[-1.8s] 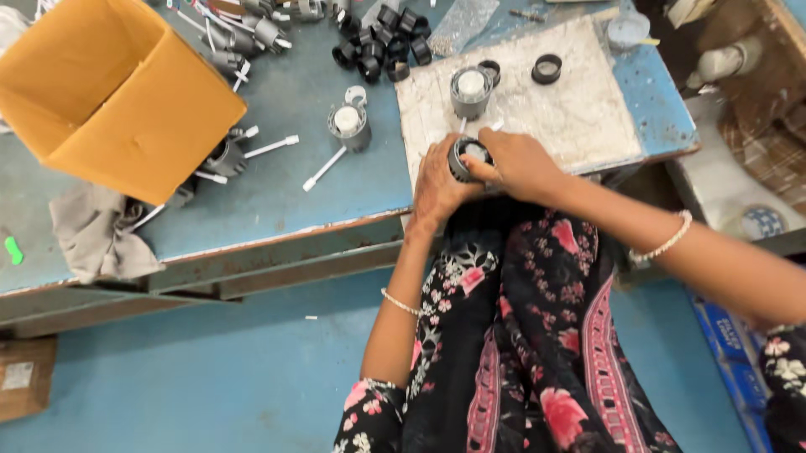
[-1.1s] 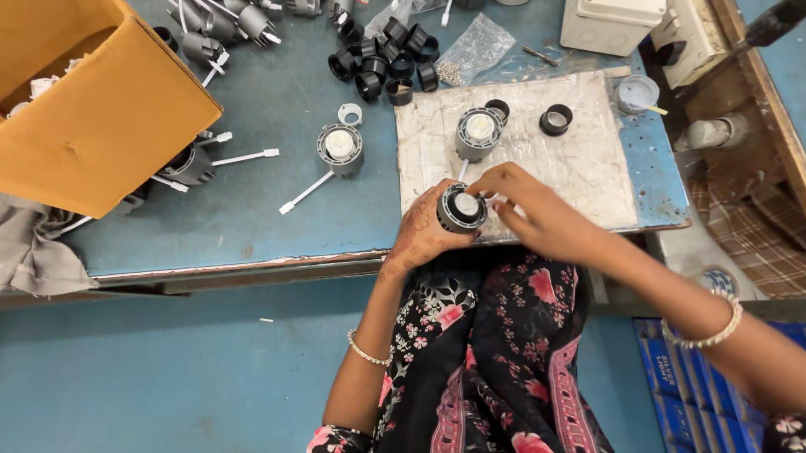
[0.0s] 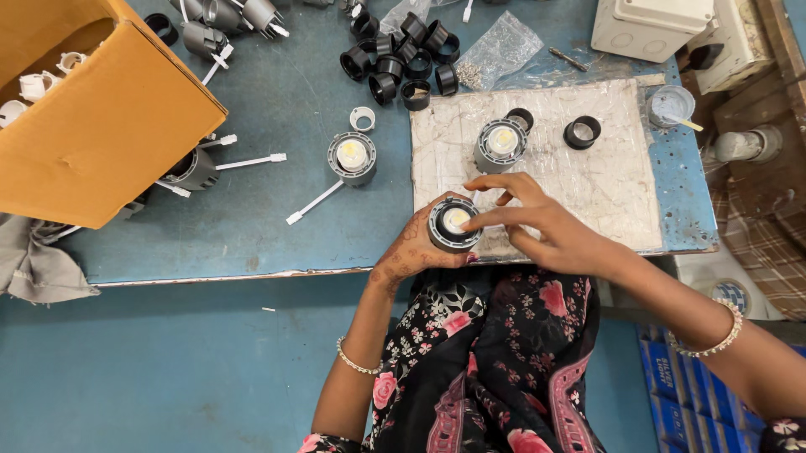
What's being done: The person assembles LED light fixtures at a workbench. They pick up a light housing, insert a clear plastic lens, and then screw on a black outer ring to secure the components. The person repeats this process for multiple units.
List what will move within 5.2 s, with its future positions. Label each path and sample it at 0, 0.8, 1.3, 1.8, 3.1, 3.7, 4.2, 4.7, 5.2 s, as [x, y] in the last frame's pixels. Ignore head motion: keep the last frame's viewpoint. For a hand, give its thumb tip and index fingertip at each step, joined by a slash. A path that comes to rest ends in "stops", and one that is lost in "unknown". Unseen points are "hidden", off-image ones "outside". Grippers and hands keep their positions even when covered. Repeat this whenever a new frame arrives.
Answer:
gray LED light housing with white lead: [455, 225] [463, 281] [466, 292] [456, 251] [169, 215] stops
gray LED light housing with white lead: [500, 146] [500, 146] [500, 146] [500, 146] [500, 146] [500, 146] [496, 167] [509, 179] [519, 181]
black lens ring: [456, 223] [473, 275] [472, 286] [465, 250] [161, 211] stops
black lens ring: [519, 121] [519, 121] [519, 121] [519, 121] [519, 121] [519, 121] [517, 119] [505, 174] [514, 178]
left hand: [469, 260]/[472, 211] [466, 309]/[484, 259] [463, 323]/[489, 285] [465, 280]/[478, 234] [228, 208]/[159, 189] [390, 196]/[358, 176] [509, 191]/[491, 137] [533, 210]/[517, 152] [544, 214]/[526, 156]
right hand: [511, 235]/[465, 226] [483, 300]/[475, 265] [478, 317]/[491, 264] [466, 267]/[466, 221] [535, 153]/[531, 159] [528, 176]/[526, 174] [521, 129]/[504, 103] [540, 184]/[513, 153] [534, 188]/[550, 160]

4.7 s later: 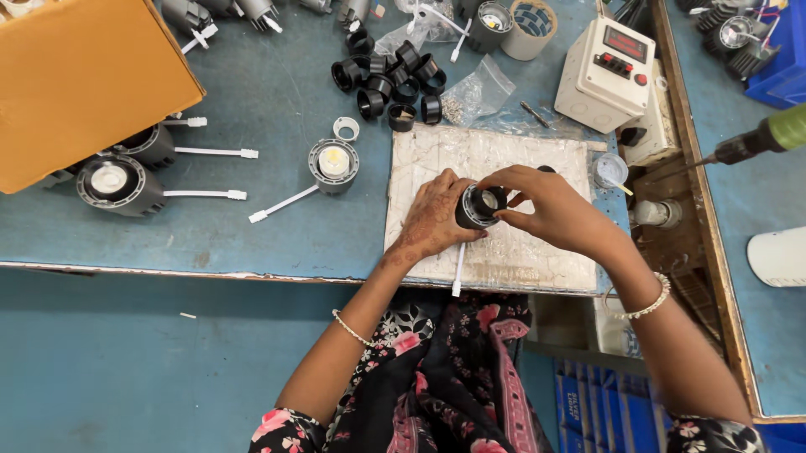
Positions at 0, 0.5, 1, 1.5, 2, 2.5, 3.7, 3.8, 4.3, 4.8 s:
gray LED light housing with white lead: [475, 208] [484, 212] [484, 210] [484, 208] [479, 206] [481, 203] [481, 205] [480, 204] [471, 197] [460, 184]
black lens ring: [489, 200] [490, 206] [488, 204] [488, 203] [485, 201] [486, 202] [486, 202] [486, 200] [479, 193] [476, 183]
left hand: [484, 241]/[476, 185] [493, 246]/[484, 190] [492, 243]/[485, 189] [491, 242]/[484, 187] [485, 236]/[479, 187] [489, 234]/[483, 183] [485, 237]/[480, 185] [484, 235]/[479, 183] [473, 227]/[465, 175] [465, 210]/[456, 160]
right hand: [496, 217]/[477, 185] [490, 221]/[506, 198] [494, 224]/[490, 190] [488, 220]/[494, 188] [484, 215]/[489, 189] [499, 215]/[490, 185] [488, 215]/[491, 187] [479, 209]/[497, 186] [471, 202]/[475, 176] [473, 193]/[456, 160]

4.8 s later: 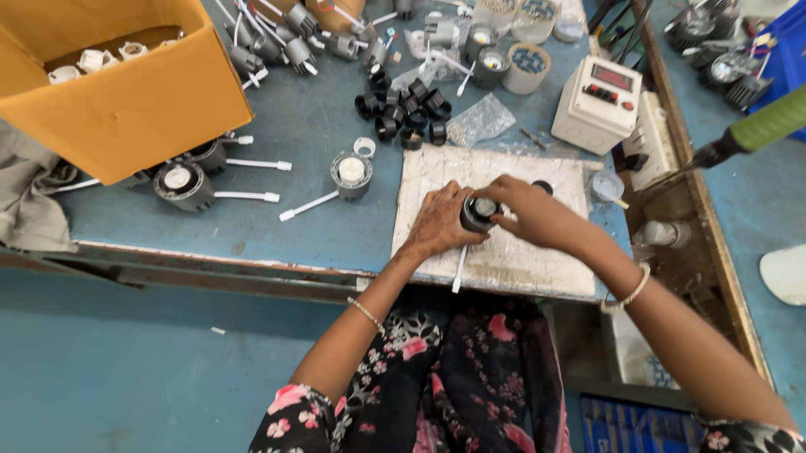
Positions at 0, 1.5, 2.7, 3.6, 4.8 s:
gray LED light housing with white lead: [476, 214] [472, 228] [477, 238] [479, 240] [478, 251]
black lens ring: [485, 208] [479, 223] [483, 232] [486, 233] [486, 245]
left hand: [484, 242]/[475, 196] [479, 258]/[471, 211] [482, 269]/[476, 218] [486, 271]/[480, 219] [481, 281]/[478, 236]
right hand: [490, 225]/[474, 195] [473, 233]/[480, 214] [483, 247]/[486, 220] [470, 239]/[495, 221] [477, 253]/[490, 233]

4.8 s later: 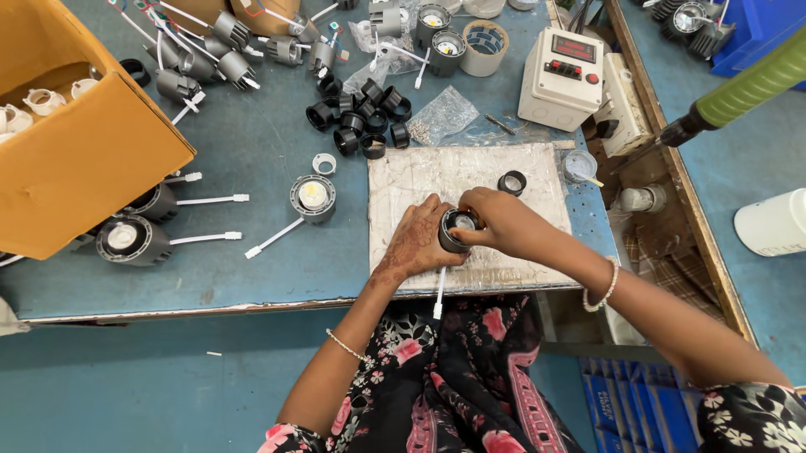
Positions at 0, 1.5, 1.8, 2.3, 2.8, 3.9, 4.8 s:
gray LED light housing with white lead: [457, 232] [471, 211] [478, 210] [481, 200] [477, 190] [476, 199] [455, 247]
black lens ring: [463, 226] [478, 207] [484, 205] [487, 196] [484, 184] [482, 197] [466, 245]
left hand: [463, 262]/[455, 216] [476, 241]/[469, 201] [483, 238]/[476, 197] [486, 230]/[477, 193] [485, 220]/[477, 184] [480, 229]/[477, 186] [441, 275]/[456, 240]
right hand: [455, 237]/[466, 213] [468, 213]/[484, 193] [485, 220]/[473, 190] [475, 205]/[492, 183] [475, 188]/[491, 174] [484, 214]/[482, 184] [462, 236]/[483, 250]

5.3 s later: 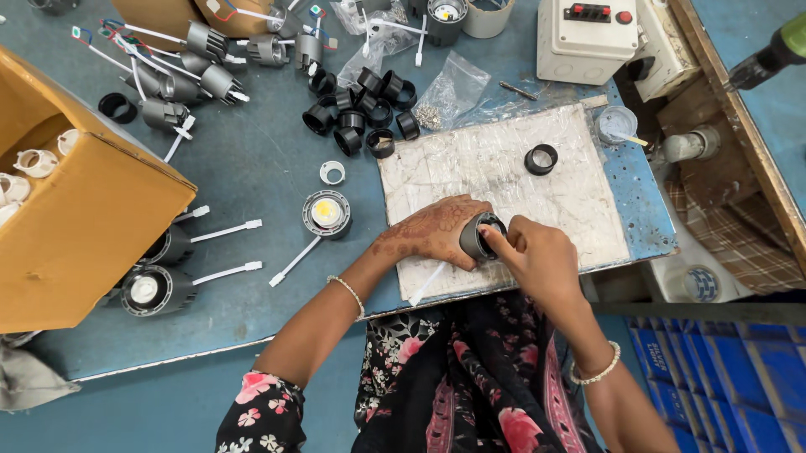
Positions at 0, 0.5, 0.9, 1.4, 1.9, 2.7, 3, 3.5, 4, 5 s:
gray LED light housing with white lead: [480, 237] [484, 237] [485, 239] [490, 242] stops
black lens ring: [490, 233] [493, 233] [496, 235] [503, 239] stops
left hand: [471, 270]/[482, 228] [475, 272]/[487, 230] [475, 274]/[489, 233] [477, 274]/[496, 228] [479, 276]/[501, 227] [481, 278]/[505, 227] [483, 277]/[505, 231] [483, 278]/[506, 229] stops
right hand: [488, 241]/[509, 238] [489, 235]/[514, 243] [489, 239]/[508, 229] [497, 246]/[512, 232] [500, 251]/[515, 234] [504, 242]/[523, 247] [510, 264]/[516, 228] [508, 261]/[518, 233] [502, 242]/[524, 243] [501, 261]/[521, 240]

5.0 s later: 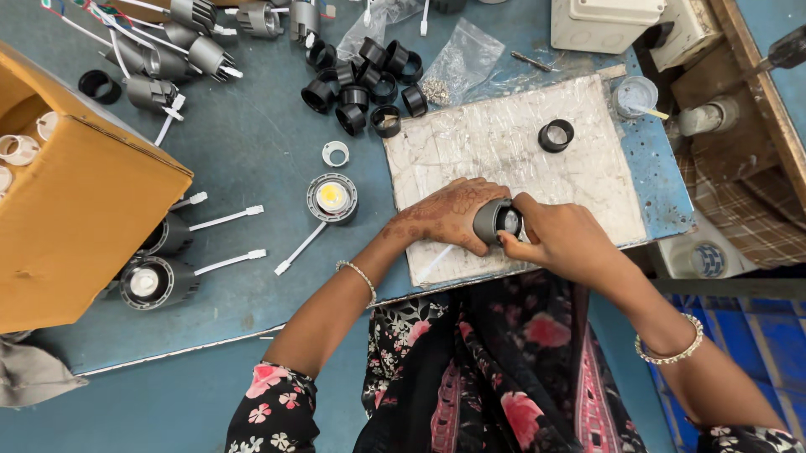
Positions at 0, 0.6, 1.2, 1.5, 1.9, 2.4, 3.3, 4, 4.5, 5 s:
gray LED light housing with white lead: [494, 221] [487, 222] [497, 232] [512, 247] [505, 232] [513, 278] [210, 71] [185, 103] stops
gray LED light housing with white lead: [332, 199] [332, 199] [332, 199] [332, 199] [332, 199] [332, 199] [332, 199] [325, 181] [459, 203] [460, 211]
black lens ring: [509, 221] [502, 221] [513, 228] [528, 238] [520, 225] [401, 164] [209, 66] [177, 92] stops
black lens ring: [555, 135] [555, 135] [555, 135] [555, 135] [555, 135] [555, 135] [555, 135] [515, 132] [456, 223] [447, 225]
left hand: [482, 256]/[506, 202] [472, 254]/[505, 203] [487, 263]/[512, 221] [502, 276]/[516, 238] [500, 265]/[515, 221] [508, 304]/[500, 250] [238, 63]/[174, 31] [370, 188]/[325, 145] [485, 224]/[467, 171] [488, 230]/[467, 174]
right hand: [503, 239]/[524, 218] [494, 235]/[516, 210] [506, 236]/[525, 222] [522, 237]/[536, 239] [523, 226]/[538, 231] [535, 251]/[510, 254] [536, 161]/[534, 167] [520, 136]/[515, 102] [504, 204]/[476, 172] [487, 213]/[469, 181]

